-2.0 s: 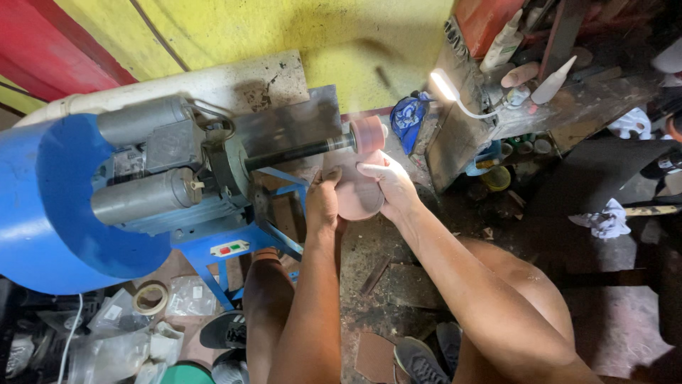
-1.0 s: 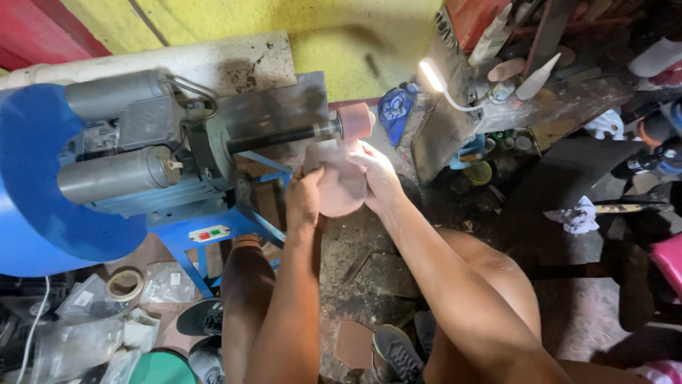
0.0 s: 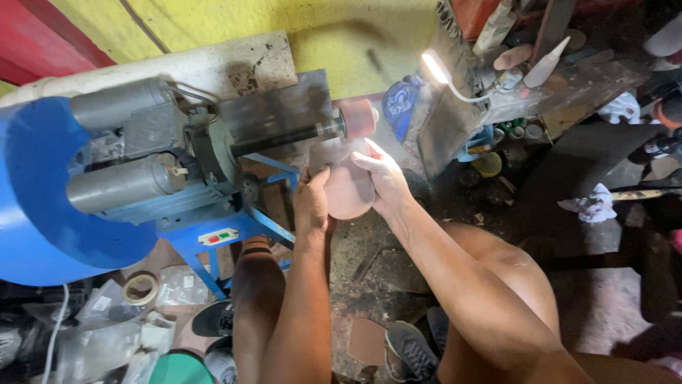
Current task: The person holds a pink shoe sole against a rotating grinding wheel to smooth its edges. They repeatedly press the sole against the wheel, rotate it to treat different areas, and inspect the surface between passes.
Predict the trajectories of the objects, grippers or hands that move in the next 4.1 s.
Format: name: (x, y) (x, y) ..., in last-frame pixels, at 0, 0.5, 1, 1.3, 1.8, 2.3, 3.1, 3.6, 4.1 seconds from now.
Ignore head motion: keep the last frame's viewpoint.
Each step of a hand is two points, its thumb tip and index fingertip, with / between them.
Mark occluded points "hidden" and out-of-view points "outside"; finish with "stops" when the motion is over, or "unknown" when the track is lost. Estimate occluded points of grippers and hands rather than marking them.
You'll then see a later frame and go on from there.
pink shoe sole piece: (342, 179) (339, 172) (342, 175) (346, 172) (335, 157) (328, 168) (334, 169) (326, 163) (323, 159)
left hand: (325, 168)/(327, 154) (325, 171)/(331, 159) (329, 173)/(327, 159) (329, 175)/(329, 160) (313, 187)/(328, 162) (324, 176)/(329, 170) (332, 178)/(329, 169) (335, 171)/(334, 166) (329, 168)/(323, 160)

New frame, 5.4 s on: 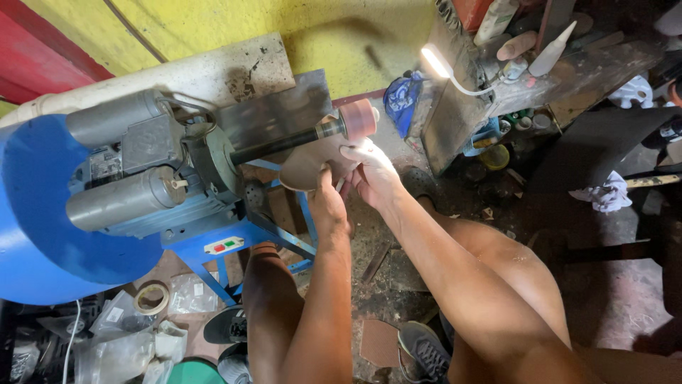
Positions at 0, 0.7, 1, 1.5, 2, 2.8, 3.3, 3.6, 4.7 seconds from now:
pink shoe sole piece: (317, 158) (326, 164) (331, 169) (328, 165) (333, 167) (353, 180) (372, 195) (372, 199) (351, 183)
left hand: (322, 165)/(320, 160) (332, 175)/(322, 168) (338, 186)/(324, 174) (336, 175)/(327, 169) (340, 183)/(331, 175) (327, 197)/(328, 204) (376, 206)/(371, 198) (382, 215)/(373, 209) (337, 164)/(336, 157)
right hand: (345, 148)/(343, 134) (353, 155)/(349, 136) (358, 163)/(350, 143) (352, 150)/(347, 131) (356, 158)/(351, 137) (360, 171)/(357, 159) (384, 200)/(385, 193) (390, 207)/(395, 200) (361, 159)/(358, 146)

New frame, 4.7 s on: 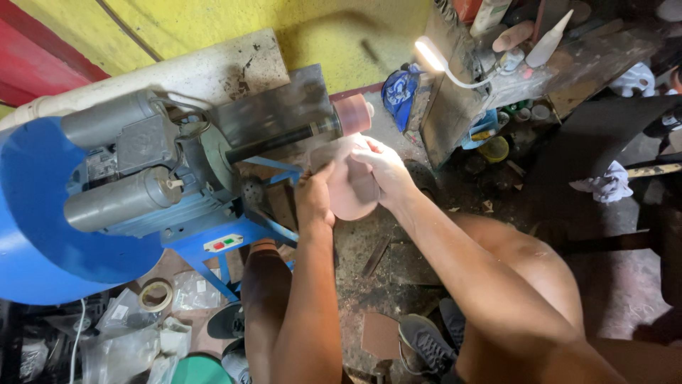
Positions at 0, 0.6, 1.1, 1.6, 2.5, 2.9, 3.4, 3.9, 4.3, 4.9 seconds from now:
pink shoe sole piece: (346, 179) (347, 173) (330, 162) (318, 163) (324, 163) (327, 162) (320, 165) (316, 160) (316, 161) (325, 166)
left hand: (332, 161)/(331, 155) (328, 152)/(328, 144) (317, 179)/(325, 169) (315, 168)/(327, 160) (327, 165)/(332, 162) (332, 170)/(338, 166) (322, 168)/(332, 160) (317, 161)/(330, 156) (323, 164)/(326, 158) (332, 174)/(334, 169)
right hand: (355, 154)/(352, 142) (355, 144)/(349, 127) (358, 142)/(360, 132) (337, 148)/(331, 139) (347, 142)/(340, 131) (351, 148)/(345, 135) (340, 142)/(335, 137) (342, 147)/(336, 135) (342, 146)/(339, 133) (348, 155)/(342, 143)

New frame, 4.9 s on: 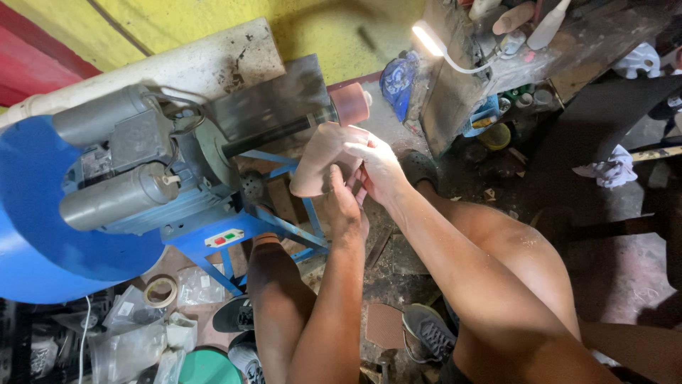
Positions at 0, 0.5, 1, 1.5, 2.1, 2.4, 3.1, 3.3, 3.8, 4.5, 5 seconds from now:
pink shoe sole piece: (326, 159) (321, 158) (332, 161) (326, 161) (384, 160) (371, 169) (390, 192) (402, 182) (413, 184) (425, 189) (409, 207)
left hand: (333, 168)/(336, 161) (329, 164)/(329, 156) (338, 171)/(336, 165) (335, 169)/(329, 163) (379, 188)/(390, 214) (369, 173)/(372, 180) (366, 193)/(373, 201) (392, 232)/(375, 203) (392, 225)/(377, 227) (402, 236)/(386, 239) (385, 231)/(367, 233)
right hand: (349, 147)/(342, 135) (344, 140)/(340, 132) (353, 144)/(345, 130) (346, 141)/(345, 131) (385, 166)/(395, 164) (386, 184)/(391, 177) (412, 187)/(416, 179) (439, 177)/(446, 167) (459, 192)/(470, 188) (482, 197)/(492, 198) (442, 207)/(443, 196)

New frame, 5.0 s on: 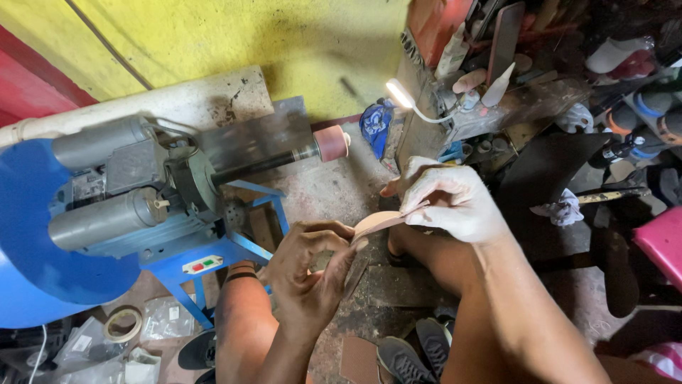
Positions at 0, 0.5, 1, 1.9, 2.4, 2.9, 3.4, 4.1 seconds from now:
pink shoe sole piece: (382, 222) (374, 212) (313, 213) (334, 195) (335, 196) stops
left hand: (361, 244)/(344, 245) (359, 234)/(347, 235) (366, 222)/(347, 205) (316, 180)/(321, 183) (318, 181)/(321, 188) (318, 179)/(321, 188) (323, 180)/(324, 187) (323, 183)/(324, 189)
right hand: (410, 222)/(411, 213) (386, 202)/(383, 183) (353, 202)/(341, 199) (339, 171)/(336, 163) (342, 174)/(338, 164) (342, 168)/(340, 163) (344, 172)/(340, 162) (346, 170)/(345, 165)

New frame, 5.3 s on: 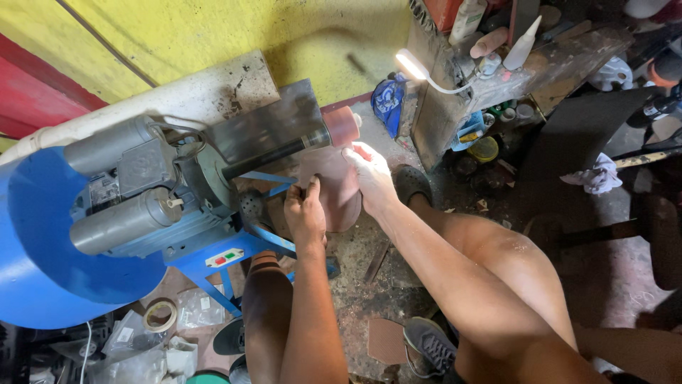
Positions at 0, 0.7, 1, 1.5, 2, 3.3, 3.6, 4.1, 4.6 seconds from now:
pink shoe sole piece: (332, 187) (331, 187) (330, 186) (332, 184) (332, 185) (357, 215) (348, 212) (343, 206) (336, 188)
left hand: (313, 178)/(315, 180) (311, 179)/(314, 182) (309, 176)/(314, 179) (312, 174)/(313, 170) (312, 175)/(315, 174) (356, 234)/(348, 225) (323, 228)/(320, 223) (323, 187)/(325, 181) (316, 168)/(319, 160)
right hand: (346, 152)/(342, 147) (344, 155)/(340, 149) (343, 158)/(338, 152) (343, 156)/(336, 143) (343, 158)/(338, 148) (362, 222)/(379, 216) (363, 215)/(379, 211) (352, 181)/(344, 171) (343, 158)/(337, 151)

